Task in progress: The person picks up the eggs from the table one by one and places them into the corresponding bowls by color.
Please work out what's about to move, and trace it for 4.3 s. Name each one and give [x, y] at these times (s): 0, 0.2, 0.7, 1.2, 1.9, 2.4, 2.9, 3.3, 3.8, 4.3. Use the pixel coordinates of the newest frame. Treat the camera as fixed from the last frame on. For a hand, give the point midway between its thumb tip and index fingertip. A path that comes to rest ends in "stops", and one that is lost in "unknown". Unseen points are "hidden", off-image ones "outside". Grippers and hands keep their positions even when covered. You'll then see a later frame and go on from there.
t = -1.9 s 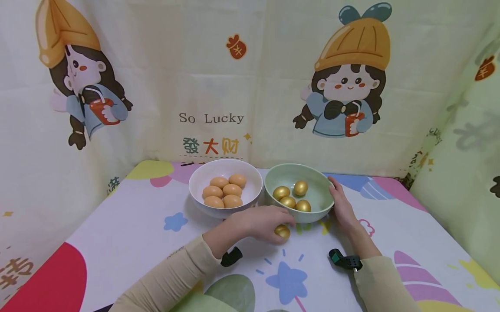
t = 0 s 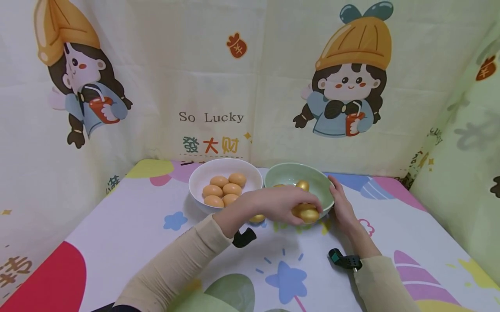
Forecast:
golden egg: [308, 214] [314, 206] [308, 191] [299, 194] stops
left hand: [313, 221] [319, 210] [313, 195] [303, 197] [302, 199] [298, 202] [300, 202] [300, 202] [301, 200] [305, 197]

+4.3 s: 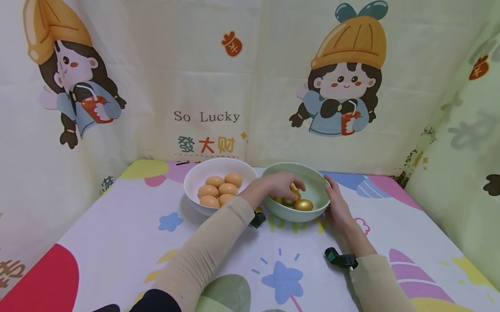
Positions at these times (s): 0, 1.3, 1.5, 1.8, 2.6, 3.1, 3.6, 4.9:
golden egg: [254, 213] [254, 213] [254, 213] [254, 213] [255, 220] [255, 224] [259, 234] [265, 238]
left hand: [301, 196] [291, 200] [282, 204] [273, 212] [270, 224] [272, 229] [267, 229] [270, 244]

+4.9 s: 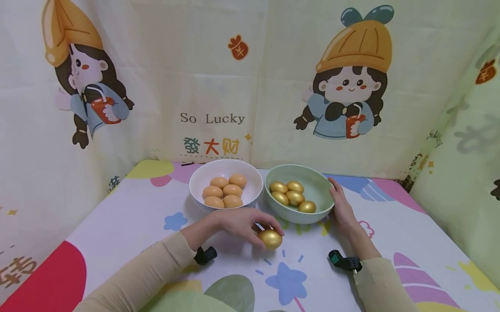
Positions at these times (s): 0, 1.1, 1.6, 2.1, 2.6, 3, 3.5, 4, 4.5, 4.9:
golden egg: [270, 238] [292, 197] [299, 195] [297, 202] [298, 204] [296, 202] [295, 201] [296, 203] stops
left hand: [274, 245] [296, 201] [304, 198] [302, 205] [303, 207] [300, 205] stops

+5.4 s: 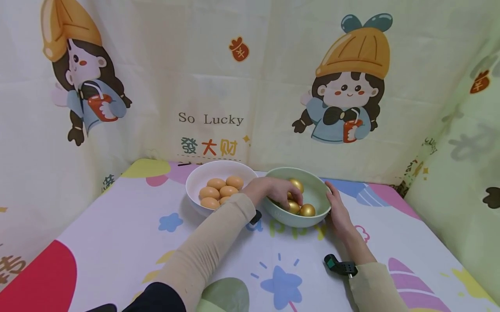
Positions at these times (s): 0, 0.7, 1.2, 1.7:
left hand: [295, 209] [290, 202] [281, 205] [269, 212]

